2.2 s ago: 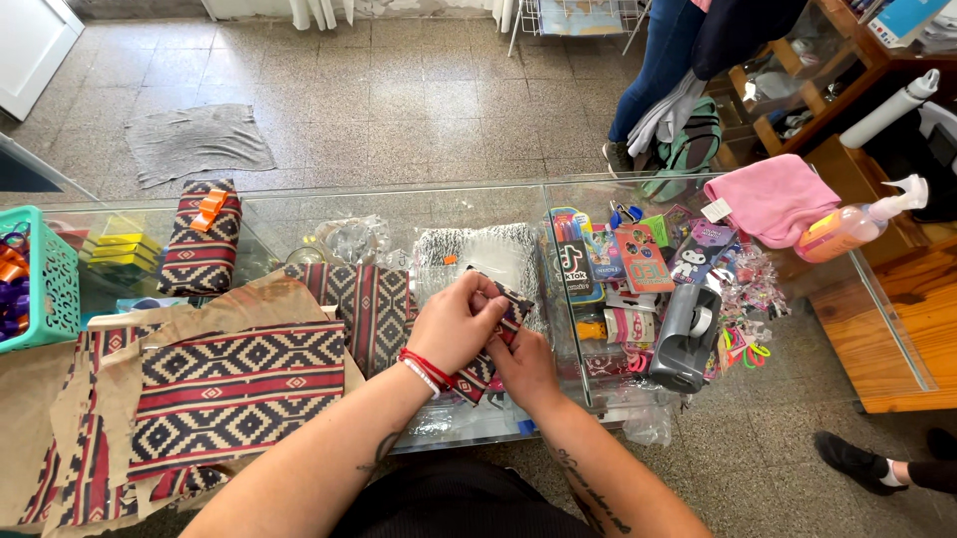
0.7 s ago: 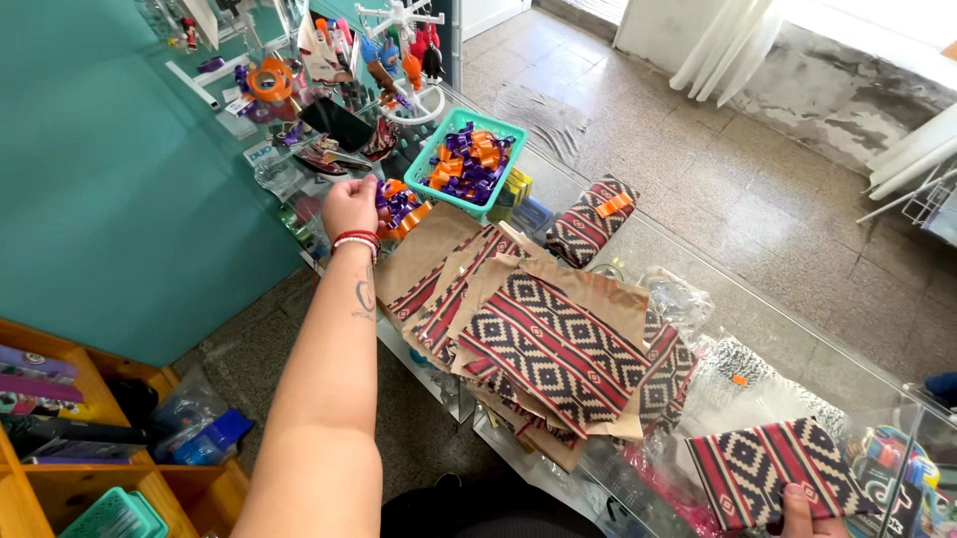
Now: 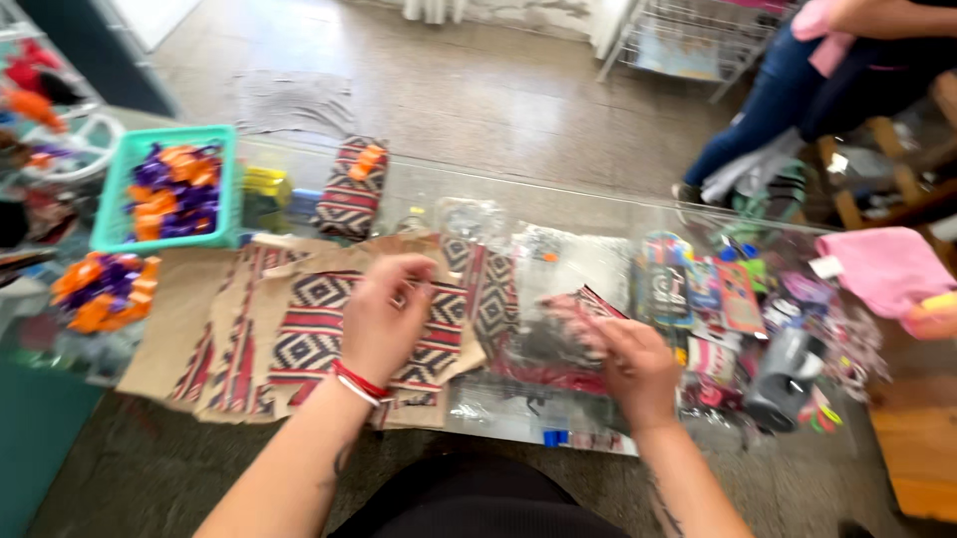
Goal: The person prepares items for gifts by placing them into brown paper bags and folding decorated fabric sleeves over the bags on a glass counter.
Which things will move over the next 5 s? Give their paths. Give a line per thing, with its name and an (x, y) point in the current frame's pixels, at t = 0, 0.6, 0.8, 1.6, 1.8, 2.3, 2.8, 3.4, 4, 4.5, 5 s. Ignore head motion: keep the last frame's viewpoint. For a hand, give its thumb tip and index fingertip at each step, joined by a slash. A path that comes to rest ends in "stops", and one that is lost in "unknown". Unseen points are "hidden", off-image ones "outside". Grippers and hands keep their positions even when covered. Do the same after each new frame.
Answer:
small flat patterned gift packet: (601, 317) (583, 336) (587, 342) (590, 345) (589, 345) (588, 348) (584, 343) stops
left hand: (427, 290)/(433, 266) (565, 362)/(577, 332) (571, 374)/(586, 331) (585, 370)/(589, 344) (588, 369)/(590, 346) (585, 371)/(591, 344) (579, 346)/(600, 346) (583, 340)/(612, 336) stops
right hand: (607, 347)/(595, 325) (578, 380)/(575, 359) (619, 345)/(607, 325) (617, 351)/(624, 344) (616, 347)/(624, 344) (618, 361)/(619, 346) (607, 375)/(614, 360) (609, 380)/(606, 370) (609, 381)/(604, 370) (609, 379)/(602, 371) (607, 380)/(606, 377)

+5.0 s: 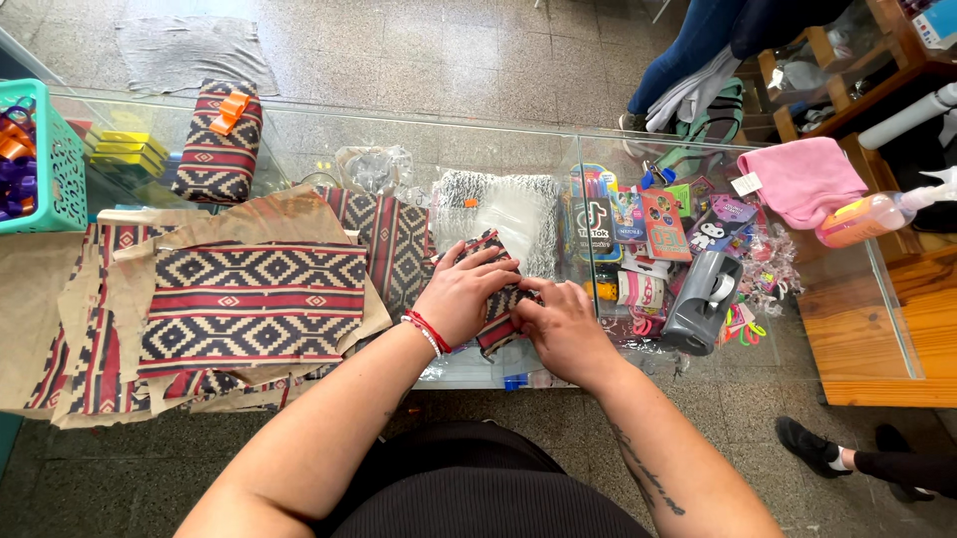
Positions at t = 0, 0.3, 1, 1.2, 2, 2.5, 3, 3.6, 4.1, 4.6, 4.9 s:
left hand: (488, 287)/(519, 281) (489, 289)/(519, 283) (487, 290)/(517, 283) (486, 289)/(517, 282) (509, 312)/(514, 284) (514, 306)/(513, 289) (498, 291)/(501, 284) (495, 300)/(501, 282) stops
right hand: (520, 327)/(520, 325) (521, 327)/(513, 319) (510, 314)/(516, 315) (510, 316)/(519, 312) (547, 334)/(554, 332) (522, 307)/(522, 297) (523, 324)/(517, 317) (520, 327)/(518, 320) (520, 327)/(517, 320) (519, 329)/(518, 317) (519, 330)/(521, 325)

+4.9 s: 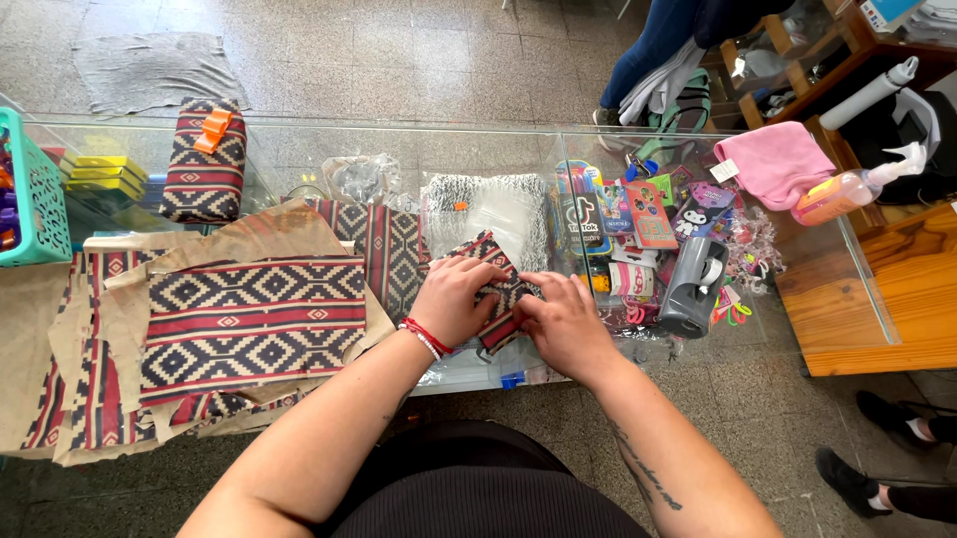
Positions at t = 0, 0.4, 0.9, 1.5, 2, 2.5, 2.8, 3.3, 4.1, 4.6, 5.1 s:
right hand: (521, 326)/(523, 322) (514, 316)/(519, 313) (522, 323)/(529, 319) (537, 339)/(546, 340) (548, 352)/(554, 344) (538, 343)/(547, 344) (532, 345)/(541, 340) (536, 349)/(543, 349) (532, 353)/(539, 352) (530, 356)/(537, 354) (540, 359)/(540, 363)

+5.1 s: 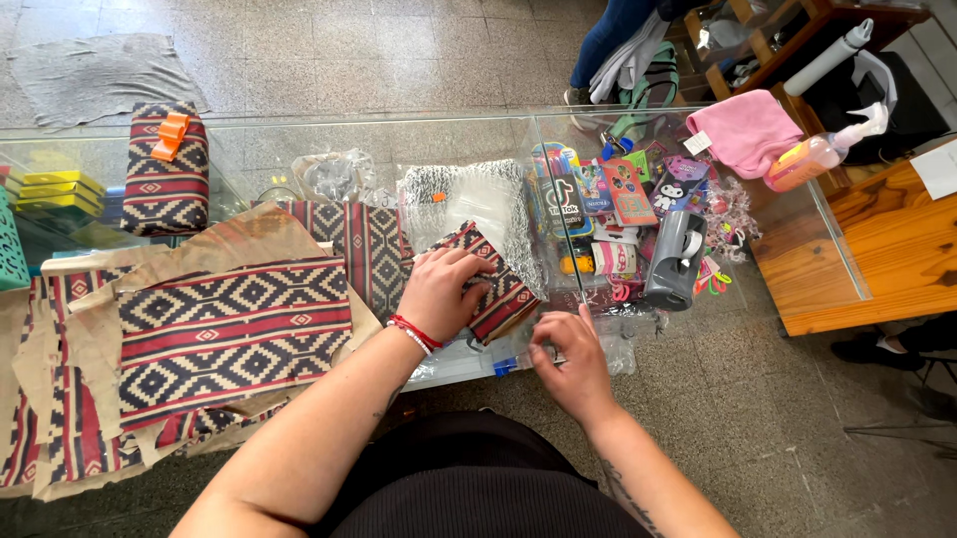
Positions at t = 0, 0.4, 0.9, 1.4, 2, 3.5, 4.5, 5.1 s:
left hand: (487, 289)/(489, 274) (524, 295)/(521, 291) (455, 248)/(438, 282) (479, 319)/(462, 248) (477, 320)/(458, 246) (476, 321)/(458, 245) (461, 303)/(450, 238) (463, 296)/(461, 252)
right hand: (532, 345)/(532, 348) (517, 307)/(525, 303) (485, 334)/(480, 291) (507, 298)/(495, 271) (487, 300)/(484, 281) (480, 283)/(479, 277) (485, 275)/(490, 277) (498, 248)/(499, 252)

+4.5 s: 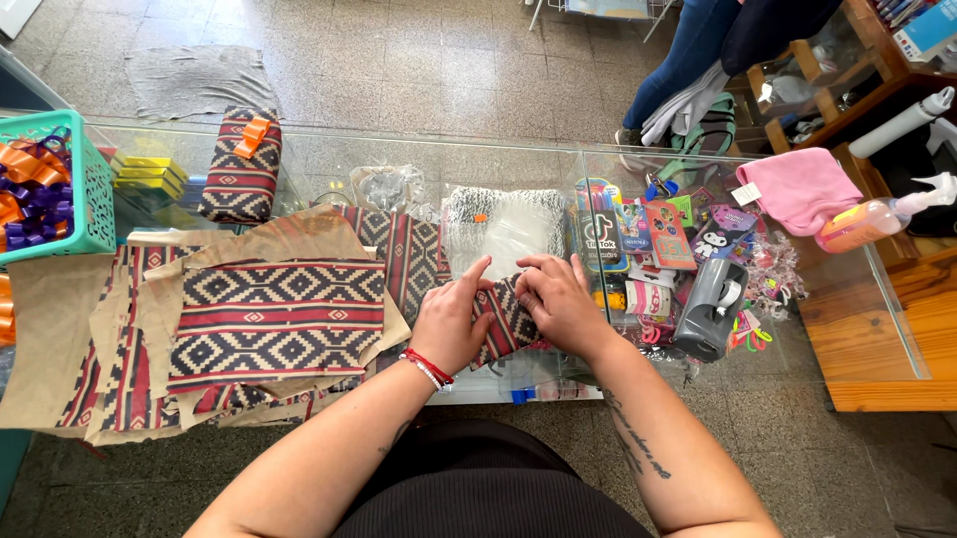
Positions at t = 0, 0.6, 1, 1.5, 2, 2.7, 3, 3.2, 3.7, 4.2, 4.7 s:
small flat patterned gift packet: (502, 317) (508, 313) (495, 320) (512, 303) (507, 273) (519, 271) stops
left hand: (489, 321)/(486, 257) (491, 314)/(496, 271) (487, 283)/(488, 288) (462, 267)/(454, 303) (486, 293)/(486, 306) (517, 308)/(527, 292) (525, 316)/(530, 291) (525, 315)/(531, 292) stops
right hand: (515, 296)/(520, 299) (532, 271)/(531, 276) (496, 285)/(492, 279) (481, 358)/(475, 312) (541, 319)/(524, 295) (558, 307)/(559, 298) (554, 312)/(560, 311) (549, 314)/(558, 313) (550, 315)/(554, 313) (540, 325)/(549, 303) (542, 326)/(554, 314)

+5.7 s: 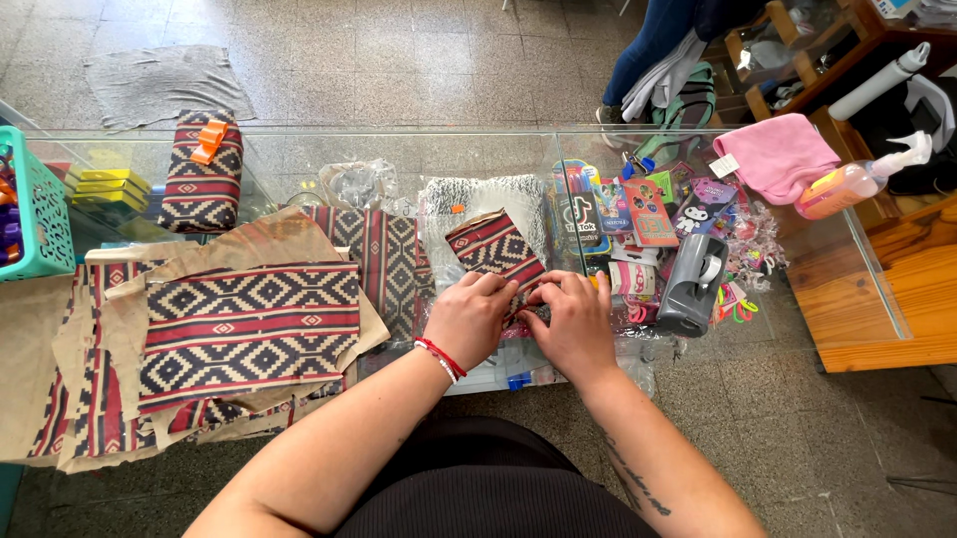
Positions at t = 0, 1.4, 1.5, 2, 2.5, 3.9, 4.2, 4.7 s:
left hand: (504, 304)/(516, 290) (503, 303)/(512, 296) (503, 302)/(512, 296) (501, 306)/(512, 294) (500, 305)/(514, 291) (507, 273)/(513, 284) (568, 289)/(567, 294) (629, 307)/(645, 304)
right hand: (522, 316)/(534, 307) (519, 324)/(538, 326) (524, 317)/(540, 320) (526, 298)/(531, 296) (530, 288)/(535, 287) (518, 279)/(506, 273) (571, 296)/(574, 286) (745, 272)/(702, 299)

